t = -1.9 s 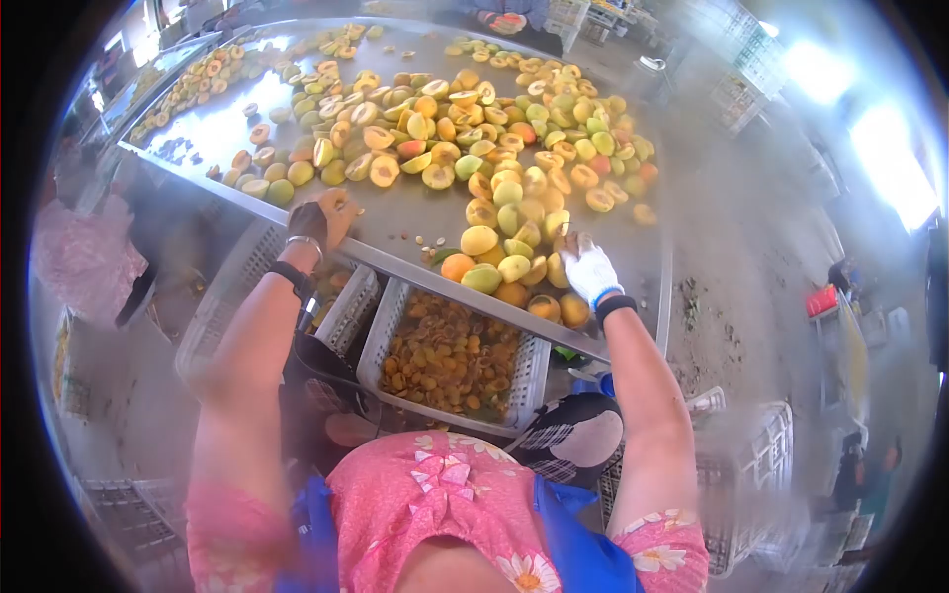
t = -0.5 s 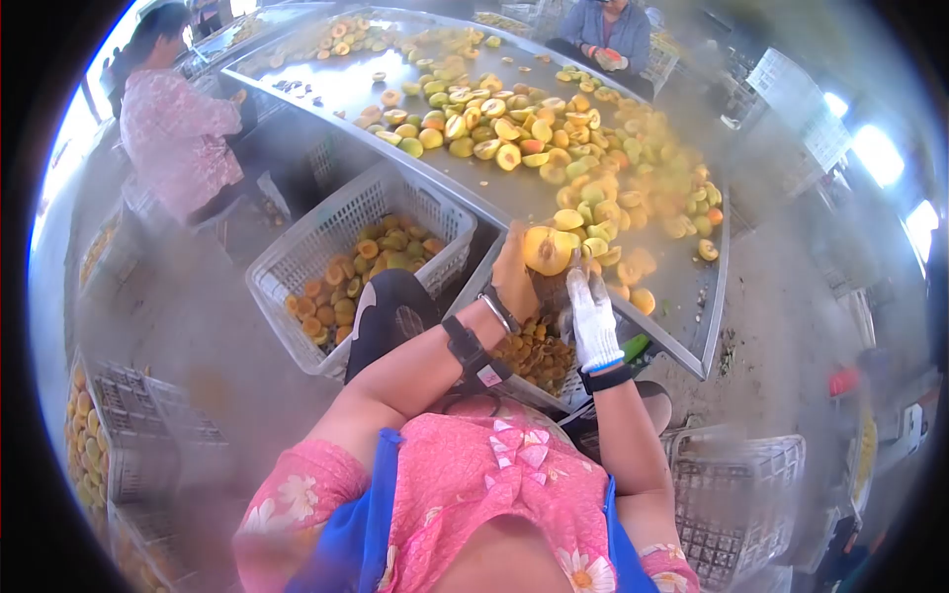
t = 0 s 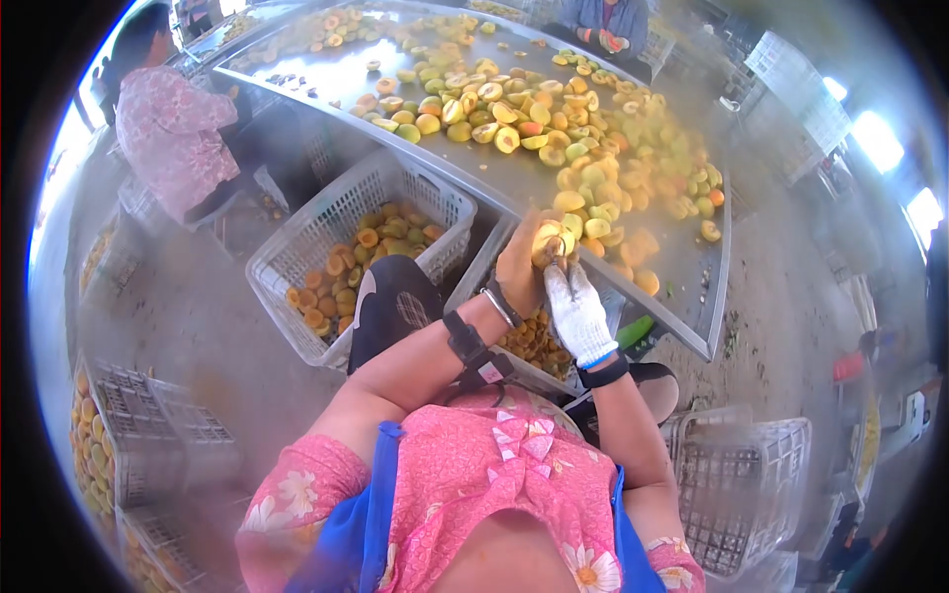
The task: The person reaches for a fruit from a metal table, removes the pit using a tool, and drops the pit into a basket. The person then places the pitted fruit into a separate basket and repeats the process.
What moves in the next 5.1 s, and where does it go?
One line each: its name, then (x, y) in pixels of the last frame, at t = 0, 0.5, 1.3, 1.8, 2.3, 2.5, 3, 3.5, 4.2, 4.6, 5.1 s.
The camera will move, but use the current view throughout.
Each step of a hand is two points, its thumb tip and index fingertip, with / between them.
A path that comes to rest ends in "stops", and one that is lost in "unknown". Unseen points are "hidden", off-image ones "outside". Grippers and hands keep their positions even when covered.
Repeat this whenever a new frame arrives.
metal pitting tool with wooden handle: (560, 259) (549, 272) (544, 282) (562, 288) (553, 291) (565, 280) (569, 250) (552, 259) (550, 289) (562, 291) (558, 288)
yellow peach half: (552, 242) (550, 248) (555, 265) hidden hidden hidden hidden hidden hidden hidden hidden
yellow peach half: hidden hidden hidden hidden hidden (568, 185) (558, 225) (552, 236) (568, 276) (471, 189) hidden
left hand: (529, 213)/(561, 216) (533, 211)/(563, 226) (558, 219)/(581, 254) (487, 170)/(481, 161) (589, 199)/(576, 185) (563, 167)/(570, 171) (556, 209)/(564, 206) (532, 203)/(560, 219) (579, 229)/(583, 278) (474, 160)/(484, 172) (558, 214)/(558, 210)
right hand: (550, 278)/(557, 265) (541, 291)/(538, 283) (558, 286)/(541, 303) (567, 292)/(550, 303) (558, 297)/(542, 314) (566, 287)/(551, 297) (564, 262)/(567, 255) (546, 289)/(543, 265) (561, 292)/(541, 307) (577, 295)/(559, 310) (571, 293)/(552, 306)

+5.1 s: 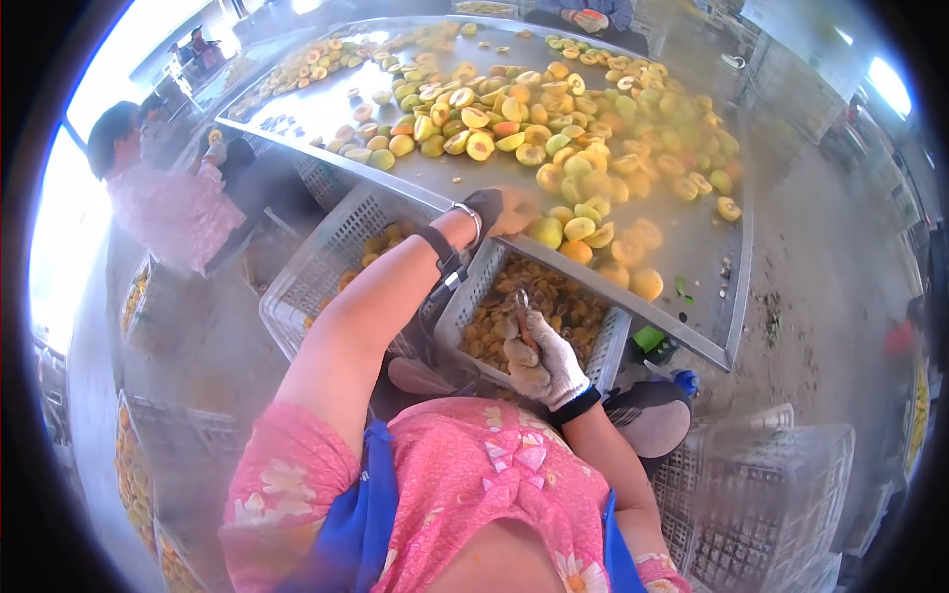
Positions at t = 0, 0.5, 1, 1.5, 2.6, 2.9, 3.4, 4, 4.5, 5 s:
metal pitting tool with wooden handle: (522, 308) (525, 302) (521, 275) (507, 281) (491, 322) (495, 322) (518, 307) (518, 310) (503, 280) (507, 284)
yellow peach half: (528, 212) (531, 210) (486, 236) (483, 272) (488, 310) (489, 295) hidden hidden hidden hidden
yellow-green peach half: (546, 233) (546, 233) (546, 233) (546, 233) (546, 233) (546, 233) (546, 233) (512, 243) (477, 255) (487, 276)
left hand: (531, 220)/(533, 216) (533, 223)/(536, 202) (486, 231)/(505, 206) (483, 249)/(512, 239) (506, 260)/(519, 303) (482, 238)/(511, 271) (514, 221)/(502, 201) (539, 213)/(535, 190) (456, 229)/(483, 227) (475, 252)/(497, 245)
right hand: (538, 313)/(515, 329) (539, 306)/(515, 324) (520, 291)/(511, 299) (501, 295)/(498, 295) (496, 324)/(482, 341) (507, 326)/(491, 351) (536, 307)/(510, 323) (530, 310)/(508, 332) (498, 297)/(497, 300) (496, 301)/(502, 291)

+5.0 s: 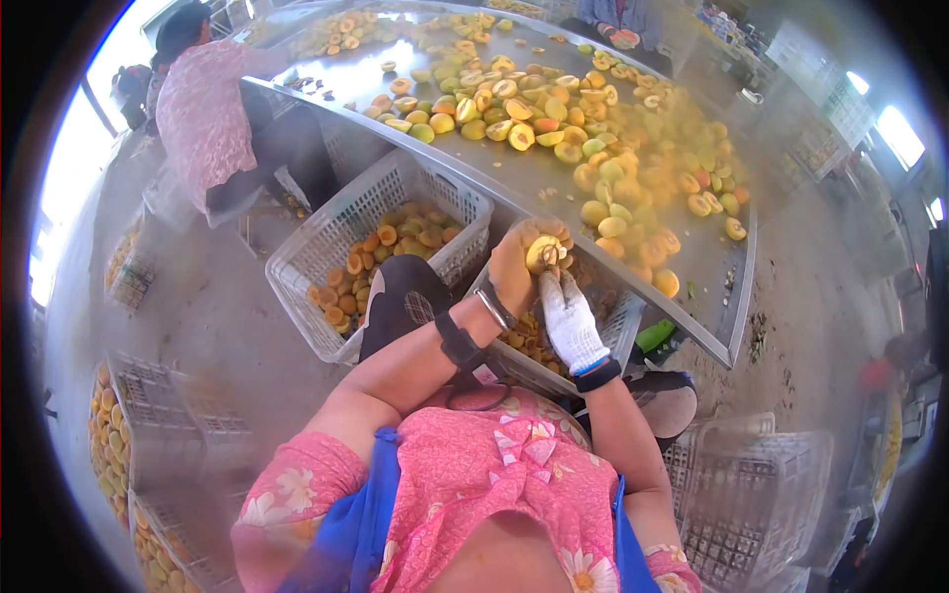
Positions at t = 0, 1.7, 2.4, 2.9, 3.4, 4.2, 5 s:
metal pitting tool with wooden handle: (553, 265) (567, 299) hidden hidden (588, 271) (566, 267) (545, 290)
yellow peach half: hidden hidden hidden hidden (567, 204) (559, 249) (557, 269)
left hand: (536, 230)/(556, 227) (465, 176)/(462, 167) (597, 233)/(602, 215) (580, 239)/(583, 222) (557, 199)/(572, 182) (547, 229)/(575, 228) (561, 223)/(572, 264)
right hand: (544, 280)/(545, 272) (576, 302)/(561, 314) (540, 325)/(548, 318) (521, 357)/(526, 341) (587, 288)/(578, 289) (560, 282)/(567, 273) (558, 288)/(539, 308)

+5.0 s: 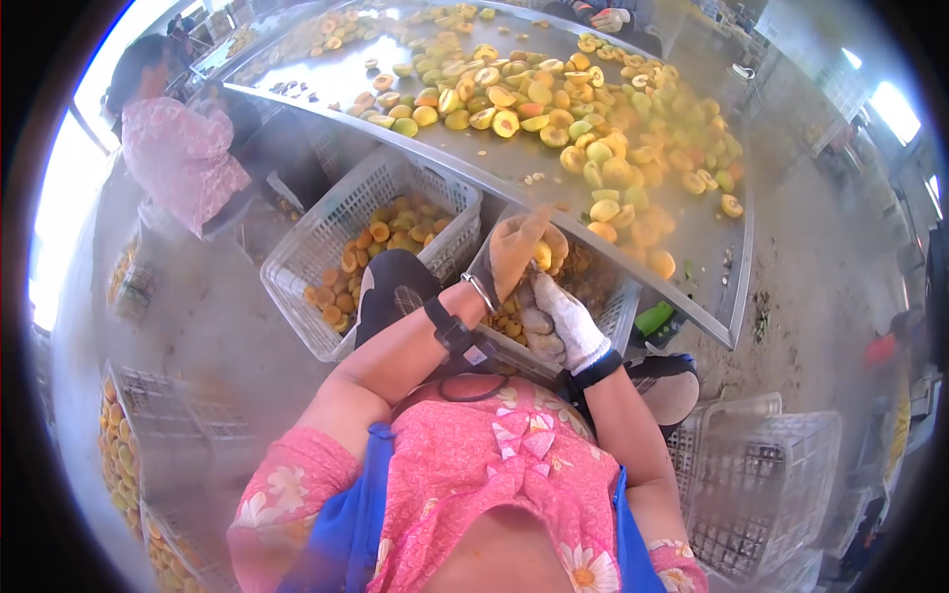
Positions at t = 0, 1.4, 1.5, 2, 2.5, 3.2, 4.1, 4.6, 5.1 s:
metal pitting tool with wooden handle: (531, 277) (551, 254) (553, 251) (576, 240) (572, 239) (547, 253) (544, 278) (576, 250) (579, 243)
yellow peach half: hidden hidden hidden (567, 169) (563, 219) (552, 238) (490, 219) hidden hidden
yellow-green peach half: hidden hidden hidden hidden (586, 181) (586, 181) (586, 181) (584, 181) (585, 203)
left hand: (543, 207)/(557, 249) (521, 154)/(514, 137) (572, 157)/(558, 135) (577, 174)/(572, 156) (550, 186)/(574, 193) (544, 197)/(566, 219) (485, 182)/(503, 199) (578, 189)/(568, 162) (566, 180)/(583, 179)
right hand: (544, 274)/(526, 295) (564, 257)/(544, 272) (567, 253)/(546, 268) (586, 245)/(562, 255) (576, 246)/(562, 250) (549, 265)/(534, 265) (561, 280)/(541, 302) (591, 256)/(565, 268) (583, 251)/(567, 260)

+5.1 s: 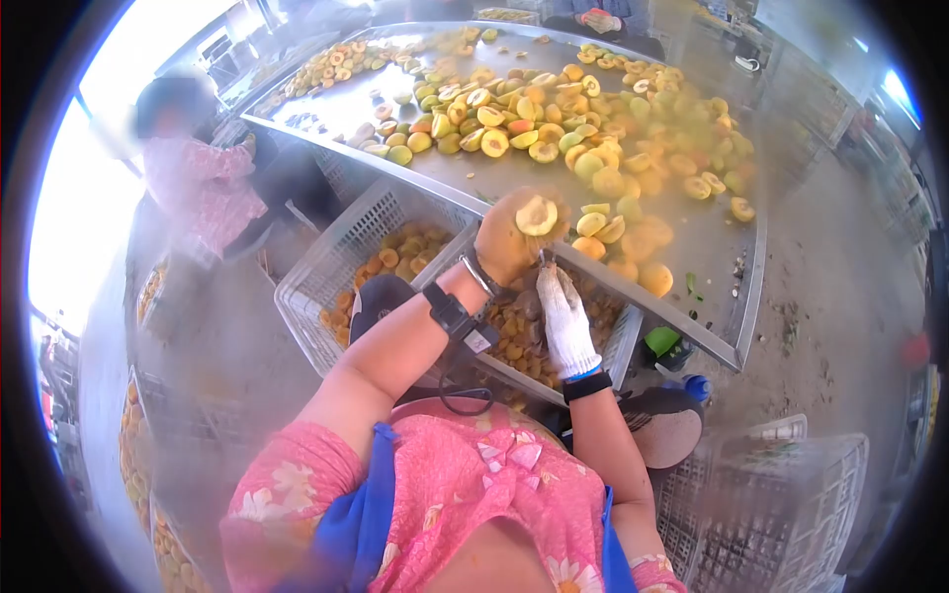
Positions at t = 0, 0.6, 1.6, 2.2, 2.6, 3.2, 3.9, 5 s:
metal pitting tool with wooden handle: (546, 261) (531, 277) (515, 321) (558, 318) (571, 312) (588, 305) (559, 307) (559, 276)
yellow-green peach half: (535, 216) (530, 263) (523, 294) (516, 283) (528, 286) (542, 289) (345, 210) hidden
yellow peach half: (590, 224) (590, 224) (590, 224) (590, 224) (590, 224) (590, 224) (590, 224) (545, 219)
left hand: (529, 194)/(551, 192) (520, 231)/(540, 240) (527, 262)/(537, 294) (521, 255)/(539, 269) (547, 285)/(551, 277) (559, 279)/(564, 283) (350, 202)/(349, 196) (542, 205)/(558, 196)
right hand: (548, 269)/(534, 280) (524, 286)/(522, 284) (523, 315)/(510, 337) (574, 316)/(553, 331) (594, 315)/(576, 320) (590, 310)/(573, 315) (562, 308)/(545, 318) (558, 291)/(547, 301)

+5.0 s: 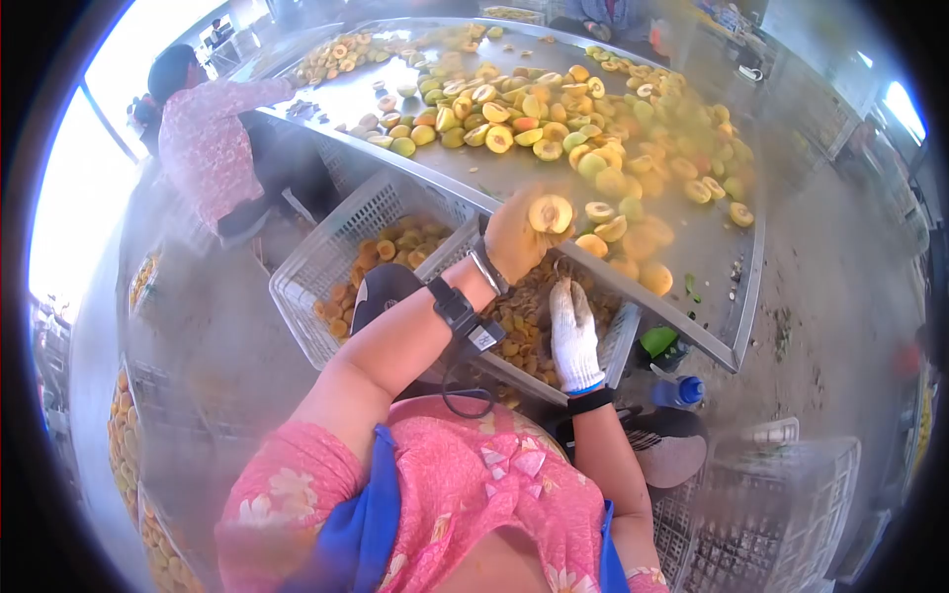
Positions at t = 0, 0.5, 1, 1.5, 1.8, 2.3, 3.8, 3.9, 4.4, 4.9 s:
metal pitting tool with wooden handle: (564, 271) (529, 259) (515, 264) (523, 265) (515, 265) (509, 292) (513, 305) (530, 292) (526, 266) (519, 277)
yellow peach half: (550, 215) (525, 248) (516, 250) (524, 252) (511, 249) hidden hidden hidden hidden hidden
orange peach half: (590, 245) (590, 245) (590, 245) (590, 245) (590, 245) (590, 245) (575, 234) (566, 218) (518, 250) (511, 266)
left hand: (550, 200)/(565, 192) (525, 239)/(532, 217) (502, 213)/(524, 232) (508, 218)/(531, 237) (494, 201)/(521, 228) (546, 237)/(529, 270) (595, 236)/(586, 211) (594, 202)/(590, 196) (505, 232)/(520, 232) (500, 232)/(516, 243)
right hand: (562, 286)/(550, 296) (523, 274)/(522, 273) (511, 275)/(509, 271) (521, 273)/(507, 278) (516, 279)/(503, 292) (512, 285)/(500, 310) (509, 315)/(518, 318) (519, 303)/(519, 310) (526, 280)/(522, 283) (517, 287)/(521, 292)

